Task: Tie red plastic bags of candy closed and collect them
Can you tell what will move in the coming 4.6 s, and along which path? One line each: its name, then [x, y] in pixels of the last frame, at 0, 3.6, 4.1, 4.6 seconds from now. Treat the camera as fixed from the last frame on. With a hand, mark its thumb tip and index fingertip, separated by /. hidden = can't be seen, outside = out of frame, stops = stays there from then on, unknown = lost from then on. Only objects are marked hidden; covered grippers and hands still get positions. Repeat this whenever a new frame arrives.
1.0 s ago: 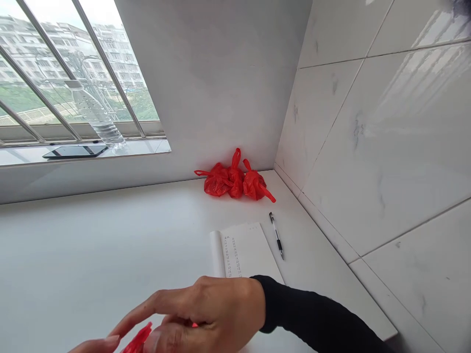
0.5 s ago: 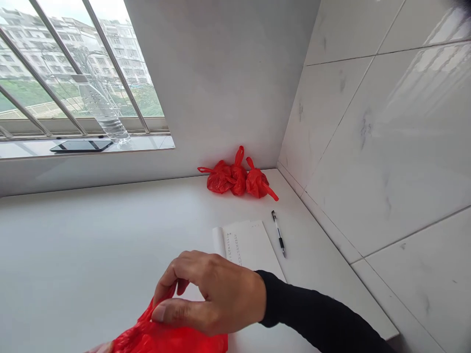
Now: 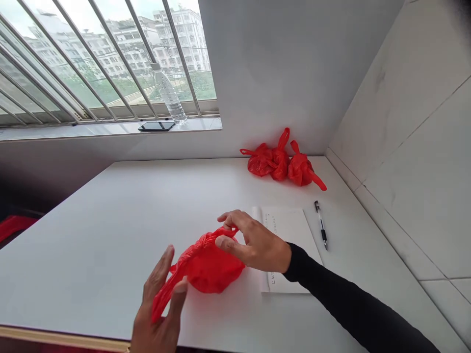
red plastic bag of candy: [261, 162] [254, 168] [264, 238] [267, 247]
right hand: [219, 242]/[227, 238] [260, 167]/[262, 165] [278, 232]/[270, 222] [279, 249]/[270, 227]

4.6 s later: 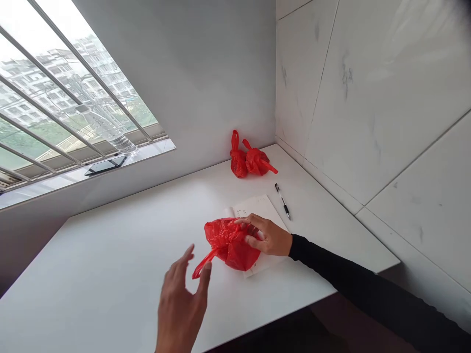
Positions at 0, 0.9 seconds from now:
red plastic bag of candy: [234, 243] [198, 287]
right hand: [248, 241]/[235, 225] [216, 285]/[205, 260]

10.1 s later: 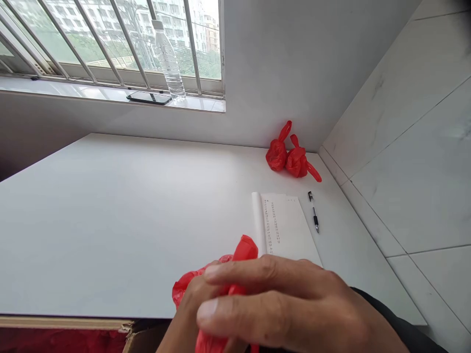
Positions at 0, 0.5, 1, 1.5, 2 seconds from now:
red plastic bag of candy: hidden [237, 292] [235, 282] [233, 293] [224, 283]

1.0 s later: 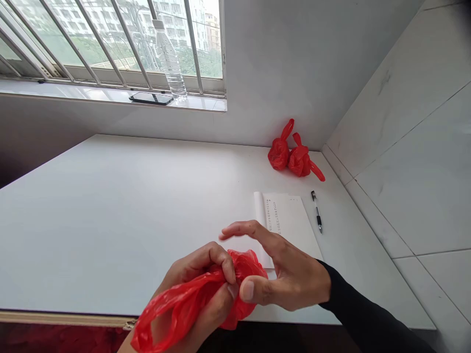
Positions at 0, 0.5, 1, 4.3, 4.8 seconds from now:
red plastic bag of candy: [237, 284] [235, 295] [227, 284] hidden hidden
red plastic bag of candy: [300, 162] [300, 162] [300, 162] [267, 192] [226, 250]
left hand: [239, 279]/[227, 288] [218, 273]/[234, 256] [184, 283]/[195, 255] [173, 252]/[172, 231] [215, 256]/[218, 237]
right hand: [236, 297]/[225, 239] [234, 261]/[225, 260] [259, 263]/[257, 273] [283, 171]/[272, 173] [257, 233]/[243, 224]

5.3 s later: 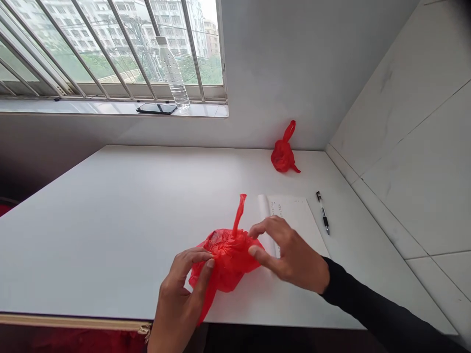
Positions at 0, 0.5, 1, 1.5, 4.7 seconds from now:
red plastic bag of candy: [227, 260] [226, 257] [234, 259] [235, 264] [217, 277]
left hand: [210, 263]/[210, 259] [199, 270]/[191, 242] [213, 269]/[213, 254] [207, 280]/[194, 246] unknown
right hand: [253, 248]/[251, 242] [260, 248]/[253, 229] [270, 247]/[264, 232] [271, 257]/[265, 228] [225, 249]/[220, 253]

